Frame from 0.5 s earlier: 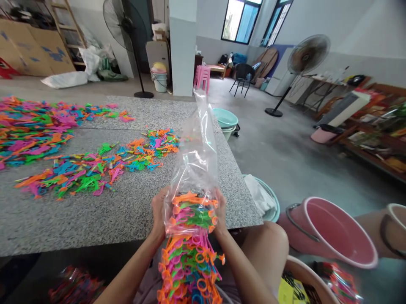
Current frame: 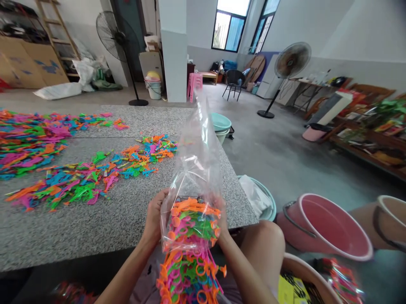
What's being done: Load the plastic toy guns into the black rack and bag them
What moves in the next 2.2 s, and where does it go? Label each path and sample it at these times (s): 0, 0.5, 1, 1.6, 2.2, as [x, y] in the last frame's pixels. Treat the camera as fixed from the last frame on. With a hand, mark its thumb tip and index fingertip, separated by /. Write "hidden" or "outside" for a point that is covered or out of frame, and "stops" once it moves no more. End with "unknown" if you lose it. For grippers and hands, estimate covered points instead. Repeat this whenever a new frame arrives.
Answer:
clear plastic bag: [192, 182] [187, 198] [185, 192] [183, 208] [188, 237]

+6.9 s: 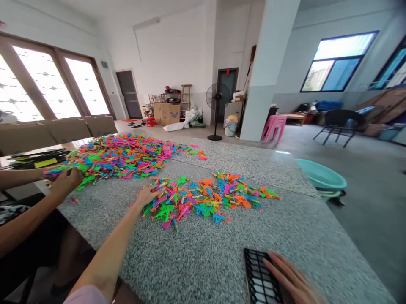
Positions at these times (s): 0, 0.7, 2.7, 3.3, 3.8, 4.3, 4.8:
black plastic rack: [267, 293] outside outside outside outside outside outside
small pile of colorful toy guns: [203, 198] [231, 209] [243, 228] [263, 219] [258, 218] stops
pink and orange toy guns: hidden hidden hidden hidden [271, 258] [251, 255] [233, 298]
left hand: [162, 191]/[158, 186] [215, 201]/[211, 189] unknown

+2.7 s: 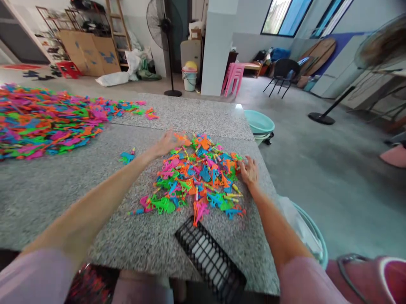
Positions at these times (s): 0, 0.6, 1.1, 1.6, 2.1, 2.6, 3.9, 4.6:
black plastic rack: [210, 258] [210, 258] [191, 228] [193, 230] [198, 227] [193, 231] stops
small pile of colorful toy guns: [197, 177] [206, 167] [202, 167] stops
pink and orange toy guns: hidden hidden [210, 193] [195, 196] [183, 228] hidden [157, 234] [157, 238]
green and blue toy guns: hidden hidden hidden hidden hidden [225, 197] [234, 191] [196, 221]
right hand: [241, 161]/[245, 158] [219, 217]/[210, 200] [212, 194]/[206, 190] [193, 207]/[195, 205] [173, 244]/[173, 238] unknown

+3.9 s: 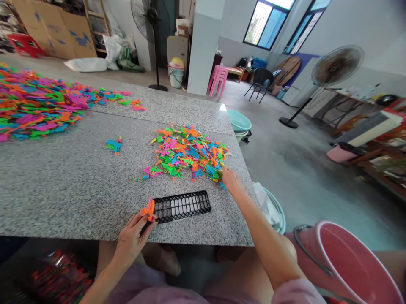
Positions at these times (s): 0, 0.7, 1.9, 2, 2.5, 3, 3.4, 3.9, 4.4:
green and blue toy guns: [217, 176] [184, 199] [154, 201] [154, 196] [150, 199] stops
orange and blue toy guns: hidden [225, 184] [225, 184] [225, 183] [227, 201] [224, 198] [207, 221] [201, 226] [201, 227]
left hand: [154, 224]/[155, 218] [155, 224]/[155, 223] [154, 223]/[155, 220] [154, 224]/[155, 219] [142, 220]/[141, 201] [200, 244]/[204, 229] [214, 230]/[208, 214] [201, 234]/[203, 222] [192, 238]/[200, 232]
right hand: [227, 175]/[222, 174] [175, 205]/[175, 201] [195, 193]/[190, 180] [226, 189]/[219, 180] [208, 194]/[209, 194] [228, 212]/[228, 210] [212, 232]/[217, 224] [196, 228]/[206, 229] [191, 232]/[198, 240]

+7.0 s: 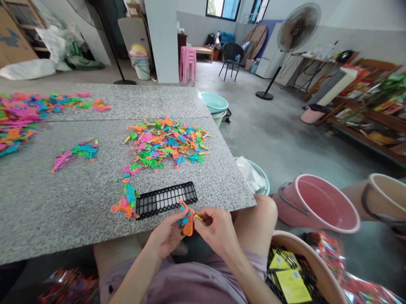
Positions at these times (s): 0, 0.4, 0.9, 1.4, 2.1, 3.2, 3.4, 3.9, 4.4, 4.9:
pink and orange toy guns: [124, 208] [124, 208] [124, 208] [124, 208] [124, 208] [124, 208] [124, 208] [124, 210] [126, 215] [124, 217]
orange and blue toy guns: [187, 218] [176, 222] [174, 219] [179, 217] [181, 212] [177, 211] [177, 198] [151, 204] [139, 208] [134, 204]
left hand: [190, 210]/[189, 214] [167, 221]/[171, 227] [168, 220]/[169, 228] unknown
right hand: [195, 219]/[192, 224] [189, 234]/[182, 228] [187, 236]/[177, 231] [191, 227]/[186, 224] [193, 223]/[187, 220] [184, 222]/[191, 226] [170, 216]/[175, 212] [146, 216]/[148, 212] [161, 204]/[157, 198] [204, 166]/[199, 164]

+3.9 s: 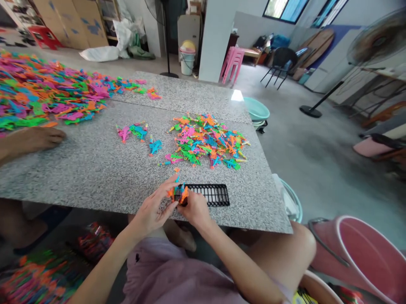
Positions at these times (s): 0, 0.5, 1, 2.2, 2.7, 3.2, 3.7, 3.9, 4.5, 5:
pink and orange toy guns: [171, 194] [172, 200] [170, 201] [171, 207] [168, 205] [167, 204] [168, 207] [168, 207] [172, 205] [171, 204]
green and blue toy guns: [177, 186] [176, 179] [175, 182] [172, 179] [170, 179] [170, 178] [171, 178] stops
orange and blue toy guns: [184, 194] [178, 195] [179, 191] [176, 194] [174, 194] [174, 193] stops
green and blue toy guns: [232, 164] [232, 164] [237, 163] [181, 182] [179, 182] [178, 182] [179, 179] stops
orange and green toy guns: hidden hidden hidden hidden [236, 162] [224, 169] [206, 189] [192, 193] [183, 195] [182, 193]
orange and blue toy guns: hidden hidden [215, 159] [216, 157] [217, 167] [217, 167] [217, 167] [217, 167] [217, 167] [205, 177]
left hand: [175, 202]/[179, 185] [178, 203]/[184, 192] [179, 204]/[183, 194] [175, 204]/[183, 197] [173, 203]/[182, 195] [174, 203]/[181, 195] [175, 206]/[182, 198] stops
right hand: [179, 204]/[180, 201] [194, 197]/[191, 190] [239, 172]/[234, 169] [218, 171]/[210, 167] [239, 163]/[235, 160] [232, 174]/[235, 178] [188, 202]/[193, 198] [179, 205]/[181, 205] [197, 192]/[196, 185] [193, 188]/[194, 184]

